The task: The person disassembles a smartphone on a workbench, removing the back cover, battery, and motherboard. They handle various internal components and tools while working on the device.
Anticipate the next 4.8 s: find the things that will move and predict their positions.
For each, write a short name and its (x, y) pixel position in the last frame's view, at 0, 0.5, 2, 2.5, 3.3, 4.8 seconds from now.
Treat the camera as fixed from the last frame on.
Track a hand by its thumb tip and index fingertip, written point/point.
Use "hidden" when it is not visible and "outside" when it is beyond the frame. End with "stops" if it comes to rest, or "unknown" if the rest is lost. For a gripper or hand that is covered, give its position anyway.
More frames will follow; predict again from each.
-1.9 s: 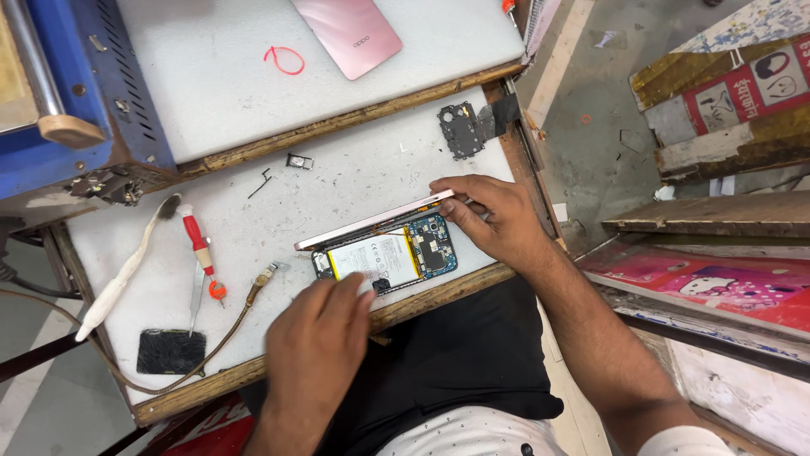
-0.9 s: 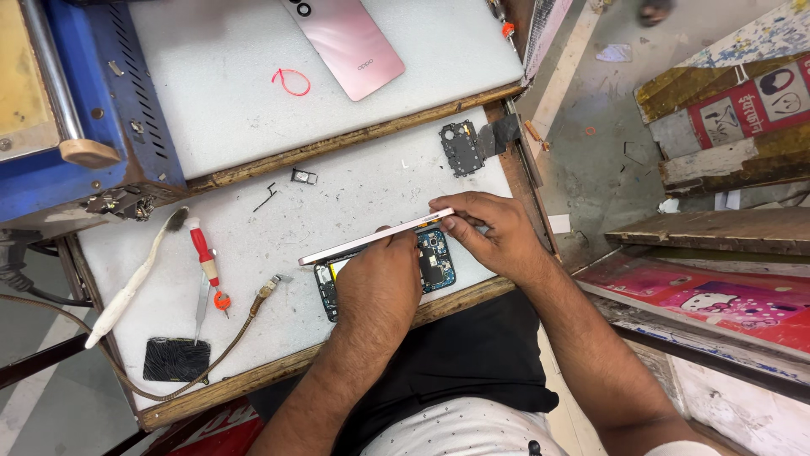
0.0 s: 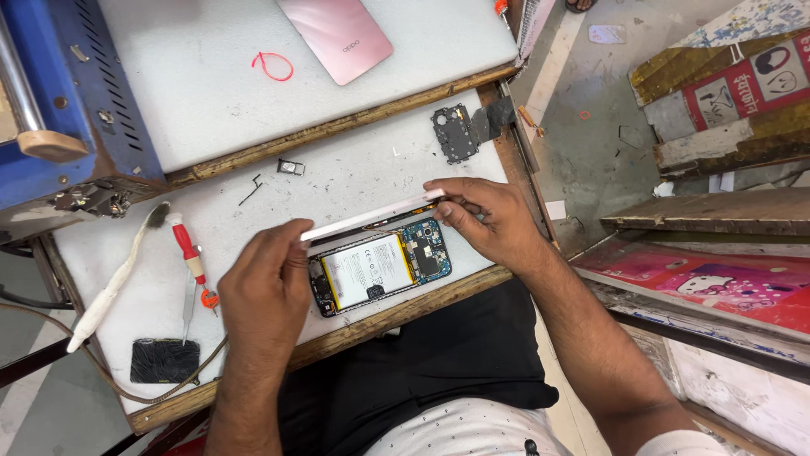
opened smartphone body with battery and motherboard: (378, 266) (378, 266) (383, 267) (397, 269) (398, 269) (308, 313)
pink hollow phone frame: (373, 217) (269, 203) (212, 239) stops
left hand: (304, 237)/(306, 221) (193, 229)/(205, 208) (389, 310)/(382, 266) (416, 306)/(401, 259) (424, 310)/(406, 247) (252, 309)/(356, 302)
right hand: (441, 208)/(432, 184) (439, 208)/(429, 192) (455, 199)/(443, 188) (428, 260)/(416, 216) (455, 265)/(430, 190) (370, 313)/(368, 311)

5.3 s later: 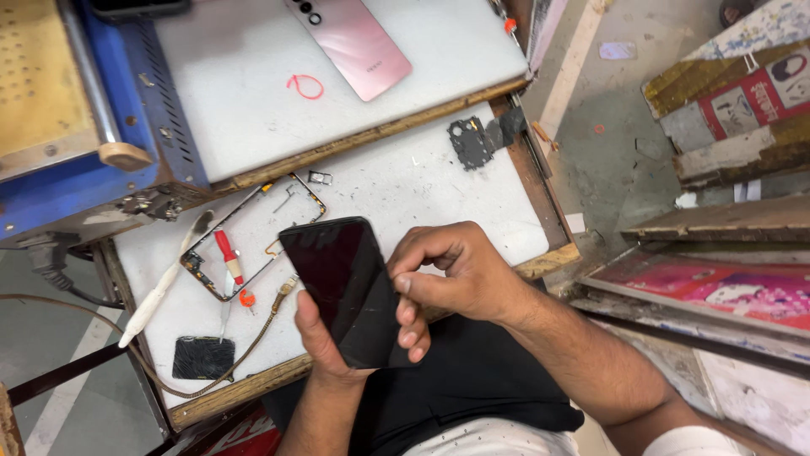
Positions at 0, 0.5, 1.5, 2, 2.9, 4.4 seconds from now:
opened smartphone body with battery and motherboard: (346, 291) (367, 274) (381, 271) (379, 256) (394, 261) (394, 261)
thin black flex strip: (283, 200) (283, 200) (283, 200) (283, 200) (283, 200) (341, 227)
left hand: (292, 295)/(391, 274) (311, 276)/(403, 259) (330, 262)/(414, 254) (353, 274)/(406, 232) (272, 278)/(256, 260) (329, 228)/(325, 232)
right hand: (400, 280)/(398, 282) (413, 252)/(415, 262) (421, 248)/(425, 256) (444, 207)/(433, 214) (456, 245)/(448, 236) (458, 247)/(451, 236)

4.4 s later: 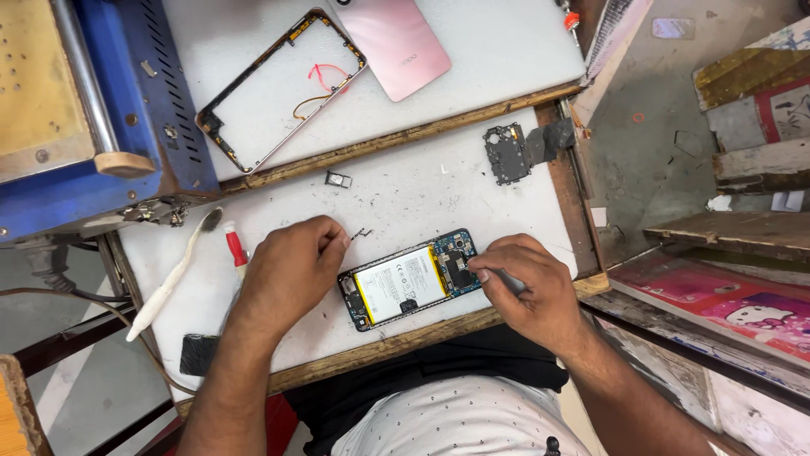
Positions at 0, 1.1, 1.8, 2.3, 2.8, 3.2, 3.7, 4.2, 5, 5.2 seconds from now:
left hand: (344, 241)/(339, 244) (318, 313)/(307, 305) (295, 306)/(278, 305) (358, 344)/(352, 326) (347, 363)/(349, 335) (329, 383)/(347, 350) (323, 288)/(322, 273) (443, 247)/(447, 226) (452, 257)/(458, 232) (444, 260)/(451, 241)
right hand: (480, 273)/(473, 261) (519, 266)/(507, 236) (496, 266)/(488, 241) (493, 255)/(485, 232) (491, 256)/(481, 232) (493, 264)/(483, 239) (494, 264)/(486, 237) (497, 265)/(490, 238) (488, 276)/(489, 237) (478, 298)/(483, 229)

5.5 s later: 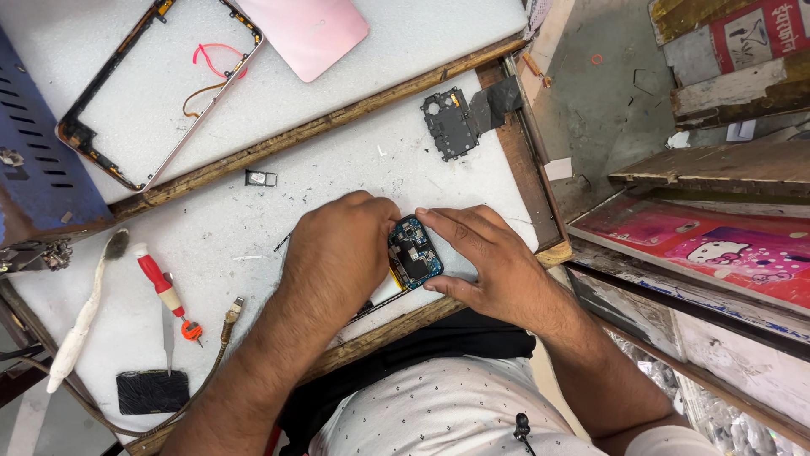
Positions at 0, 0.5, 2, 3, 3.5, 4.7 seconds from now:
opened smartphone body with battery and motherboard: (386, 269) (377, 277) (378, 272) (387, 267) (373, 276) (390, 237)
left hand: (387, 225)/(390, 222) (390, 224)/(387, 225) (353, 240)/(353, 227) (372, 254)/(372, 236) (367, 232)/(375, 229) (322, 267)/(323, 256)
right hand: (428, 296)/(420, 211) (426, 294)/(416, 211) (430, 292)/(410, 214) (430, 294)/(412, 215) (434, 291)/(411, 216) (420, 224)/(399, 183)

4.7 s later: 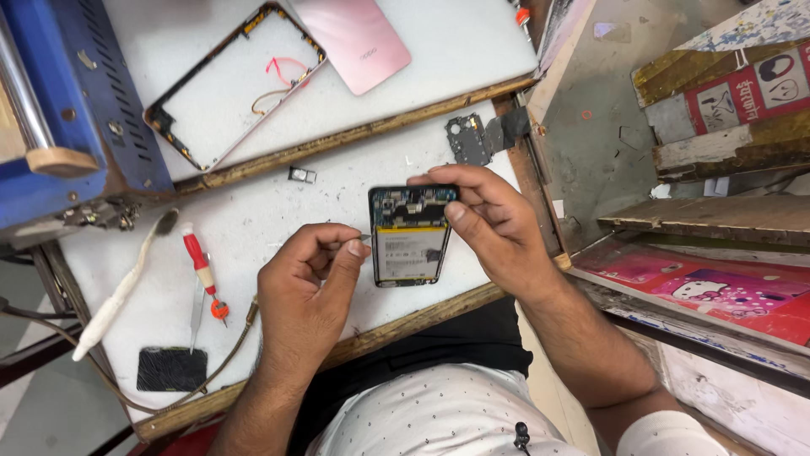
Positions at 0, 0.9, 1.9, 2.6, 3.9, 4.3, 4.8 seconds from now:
opened smartphone body with battery and motherboard: (411, 233) (421, 217) (409, 222) (403, 226) stops
tiny metal pin: (364, 237) hidden (412, 195) (408, 202) hidden hidden hidden
left hand: (359, 245)/(361, 236) (420, 189)/(411, 177) (401, 203)/(392, 189) (377, 206)/(385, 203) (381, 207)/(384, 201) (379, 211)/(384, 200) (379, 207)/(375, 195)
right hand: (452, 210)/(436, 173) (431, 210)/(439, 139) (424, 222)/(422, 160) (415, 229)/(418, 160) (402, 227)/(425, 194) (405, 226)/(431, 193) (404, 223)/(434, 190)

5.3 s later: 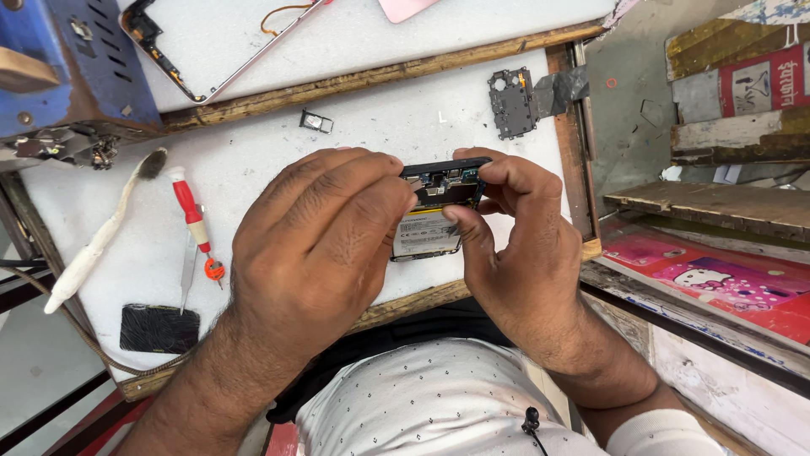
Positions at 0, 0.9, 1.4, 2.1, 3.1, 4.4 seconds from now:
tiny metal pin: hidden (378, 178) (386, 176) hidden (405, 192) (370, 187)
left hand: (405, 198)/(399, 185) (375, 185)/(359, 185) (399, 181)/(378, 184) (380, 186)/(370, 188) (398, 201)/(386, 195) (365, 193)/(356, 189)
right hand: (445, 206)/(492, 171) (453, 197)/(495, 162) (451, 199)/(490, 162) (452, 202)/(498, 165) (412, 203)/(427, 206) (457, 201)/(479, 137)

